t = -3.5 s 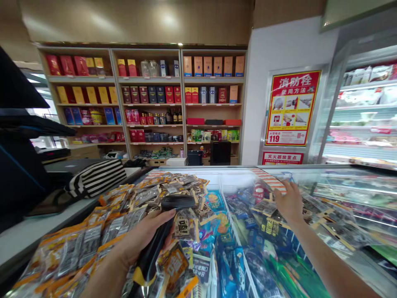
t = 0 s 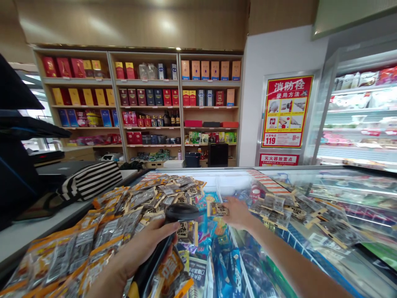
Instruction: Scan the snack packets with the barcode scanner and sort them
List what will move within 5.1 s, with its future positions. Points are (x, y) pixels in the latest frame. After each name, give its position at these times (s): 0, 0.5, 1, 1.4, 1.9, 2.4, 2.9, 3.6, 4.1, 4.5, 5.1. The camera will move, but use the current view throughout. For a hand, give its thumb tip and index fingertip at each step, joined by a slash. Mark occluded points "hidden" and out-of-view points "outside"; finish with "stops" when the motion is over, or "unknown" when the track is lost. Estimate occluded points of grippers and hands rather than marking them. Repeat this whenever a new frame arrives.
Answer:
black and yellow barcode scanner: (166, 236) (194, 249) (197, 250) (200, 250) (167, 238) (160, 237) (185, 248) (187, 252) (188, 250) (188, 249) (196, 254)
tan-edged clear snack packet: (218, 209) (244, 199) (237, 202) (236, 203) (264, 203) hidden hidden hidden hidden hidden hidden
tan-edged clear snack packet: (186, 231) (186, 231) (186, 231) (186, 231) (186, 231) (181, 235) (248, 199) (256, 200) (248, 205) (253, 192) (245, 206)
left hand: (180, 221)/(177, 235) (204, 245)/(202, 255) (205, 244)/(202, 257) (210, 247)/(206, 261) (181, 224)/(179, 235) (174, 218)/(174, 236) (196, 233)/(193, 247) (198, 237)/(197, 251) (198, 236)/(194, 251) (198, 238)/(195, 252) (206, 250)/(204, 258)
right hand: (222, 216)/(219, 208) (253, 191)/(243, 188) (244, 198)/(241, 193) (243, 199)/(240, 195) (269, 197)/(267, 197) (187, 253)/(181, 227) (249, 205)/(247, 198) (259, 204)/(256, 194) (251, 209)/(250, 201) (254, 196)/(253, 189) (247, 195)/(250, 203)

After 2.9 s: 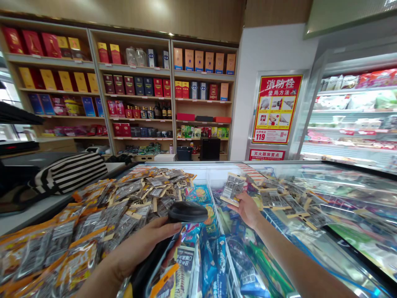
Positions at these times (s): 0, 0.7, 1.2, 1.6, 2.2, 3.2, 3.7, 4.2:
black and yellow barcode scanner: (171, 236) (173, 240) (174, 237) (173, 237) (181, 241) (170, 233) (141, 222) (152, 224)
tan-edged clear snack packet: (233, 189) (241, 189) (233, 194) (238, 182) (231, 195) (231, 194) hidden hidden
orange-edged snack packet: (155, 256) (155, 256) (155, 256) (155, 256) (155, 256) (155, 256) (155, 256) (195, 208)
left hand: (182, 222)/(179, 235) (184, 225)/(183, 238) (184, 224)/(180, 238) (184, 226)/(180, 239) (191, 236)/(189, 245) (181, 221)/(180, 236) (152, 209)/(161, 218) (162, 211)/(165, 225)
right hand: (236, 195)/(234, 190) (245, 194)/(243, 186) (238, 200)/(237, 192) (241, 187)/(241, 181) (235, 186)/(237, 194) (237, 185)/(238, 193) (172, 265)/(170, 227) (207, 212)/(201, 195)

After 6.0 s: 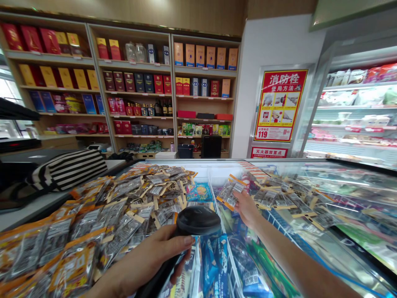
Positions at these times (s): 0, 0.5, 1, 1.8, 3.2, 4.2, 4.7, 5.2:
black and yellow barcode scanner: (183, 243) (162, 228) (157, 228) (179, 241) (153, 226) (157, 227) (161, 232) (164, 235)
orange-edged snack packet: (231, 192) (250, 188) (252, 193) hidden hidden hidden hidden hidden
clear snack packet with dark filling: hidden (202, 213) (197, 211) (225, 193) (255, 181) hidden hidden hidden
tan-edged clear snack packet: hidden hidden hidden hidden hidden (231, 187) (257, 195) (257, 195)
left hand: (194, 236)/(188, 251) (174, 215)/(175, 233) (169, 214)/(170, 230) (190, 233)/(187, 248) (167, 212)/(167, 229) (170, 216)/(166, 230) (176, 218)/(173, 233) (179, 220)/(176, 232)
right hand: (233, 191)/(232, 185) (248, 187)/(246, 185) (200, 211)/(206, 202) (234, 200)/(236, 192) (253, 183)/(255, 178) (234, 189)/(230, 178) (217, 213)/(216, 196) (213, 205)/(213, 197)

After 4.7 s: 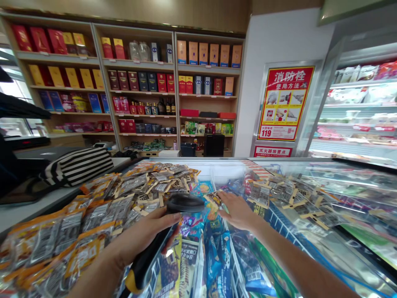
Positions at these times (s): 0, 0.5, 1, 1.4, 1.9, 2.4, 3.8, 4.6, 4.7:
black and yellow barcode scanner: (167, 226) (171, 229) (176, 229) (186, 236) (187, 237) (184, 236) (144, 216) (149, 217) (153, 219)
tan-edged clear snack packet: (215, 200) (217, 200) (235, 185) (230, 189) (229, 189) (230, 189) (252, 181) hidden hidden
tan-edged clear snack packet: hidden hidden hidden hidden hidden hidden hidden (202, 190) (219, 191)
left hand: (182, 213)/(178, 228) (185, 215)/(181, 226) (191, 221)/(187, 232) (197, 230)/(192, 242) (195, 232)/(191, 247) (194, 229)/(189, 242) (161, 198)/(154, 211) (166, 199)/(159, 214) (169, 203)/(165, 216)
right hand: (220, 210)/(219, 194) (217, 202)/(216, 195) (236, 185)/(235, 179) (234, 187)/(229, 183) (233, 186)/(227, 184) (234, 186)/(229, 183) (251, 184)/(252, 179) (212, 188)/(208, 183) (223, 187)/(220, 183)

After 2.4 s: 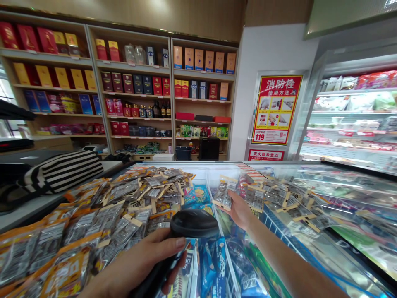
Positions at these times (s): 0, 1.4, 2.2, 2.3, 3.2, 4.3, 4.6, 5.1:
black and yellow barcode scanner: (177, 246) (134, 225) (139, 226) (144, 228) (168, 241) (169, 241) (169, 241) (142, 225)
tan-edged clear snack packet: (225, 194) (246, 184) hidden hidden hidden hidden hidden hidden
tan-edged clear snack packet: hidden hidden (197, 194) (214, 195) (220, 200) (217, 195) (220, 194) (257, 191)
left hand: (187, 238)/(182, 252) (153, 204)/(145, 219) (158, 206)/(151, 222) (161, 210)/(157, 224) (181, 230)/(178, 243) (182, 229)/(179, 241) (183, 229)/(179, 244) (159, 209)/(155, 225)
right hand: (229, 190)/(224, 187) (245, 187)/(246, 182) (206, 193)/(203, 188) (218, 191)/(215, 187) (228, 185)/(223, 191) (221, 193)/(220, 189) (223, 191)/(221, 187) (262, 189)/(263, 180)

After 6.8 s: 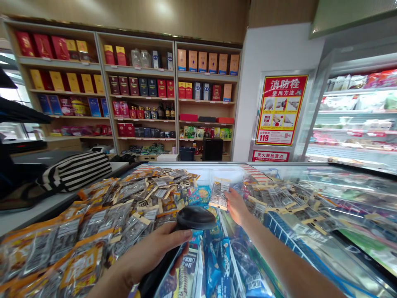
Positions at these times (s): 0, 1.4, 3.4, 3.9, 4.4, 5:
black and yellow barcode scanner: (179, 240) (178, 239) hidden hidden (144, 222) (178, 232)
bunch of orange-edged snack packets: (53, 243) (53, 243) (54, 246) (157, 210) (185, 209) (185, 209)
tan-edged clear snack packet: hidden hidden hidden hidden (210, 206) (230, 193)
right hand: (223, 192)/(223, 188) (225, 191)/(225, 188) outside (120, 242)/(121, 235) (206, 202)/(209, 198) (236, 187)/(234, 187)

